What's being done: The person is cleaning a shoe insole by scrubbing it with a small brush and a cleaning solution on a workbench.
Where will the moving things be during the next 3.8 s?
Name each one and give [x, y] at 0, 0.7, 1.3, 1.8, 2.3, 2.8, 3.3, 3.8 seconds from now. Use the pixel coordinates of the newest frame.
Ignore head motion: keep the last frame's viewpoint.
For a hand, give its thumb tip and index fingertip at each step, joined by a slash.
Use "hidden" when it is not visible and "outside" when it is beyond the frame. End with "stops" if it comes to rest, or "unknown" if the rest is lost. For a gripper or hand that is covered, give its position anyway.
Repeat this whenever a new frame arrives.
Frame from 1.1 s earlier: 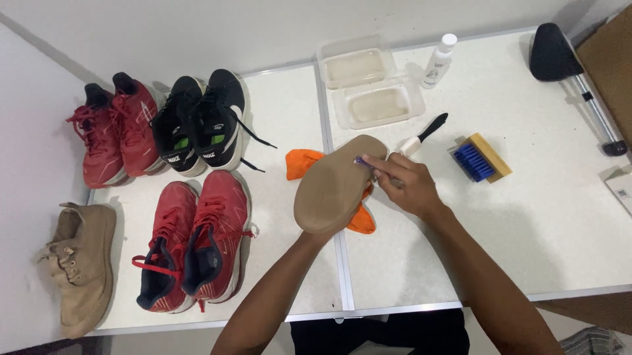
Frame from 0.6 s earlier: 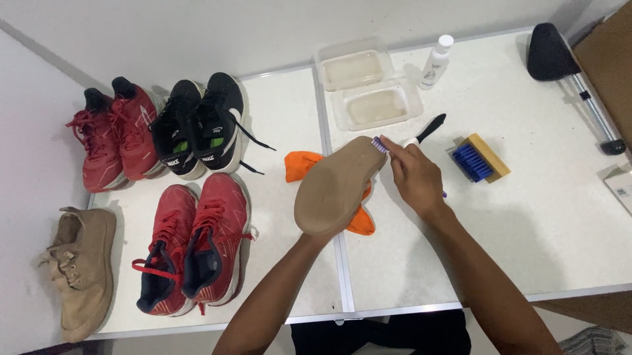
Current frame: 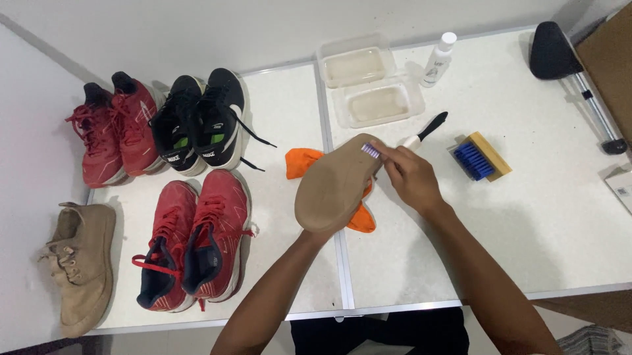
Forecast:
small purple toothbrush: [385, 160] [395, 154] [383, 168] [390, 156] [390, 165] [381, 171] [392, 160] [381, 174]
left hand: [323, 206]/[331, 200] [325, 206]/[333, 200] [325, 206]/[334, 200] [325, 205]/[334, 198] [323, 205]/[333, 198] [345, 181]/[356, 175] [351, 177]/[362, 171] [358, 190]/[365, 169]
right hand: [389, 161]/[375, 144] [396, 154]/[385, 135] [381, 163]/[366, 153] [388, 151]/[374, 136] [386, 164]/[382, 148] [377, 168]/[365, 153] [391, 155]/[382, 140] [374, 172]/[362, 156]

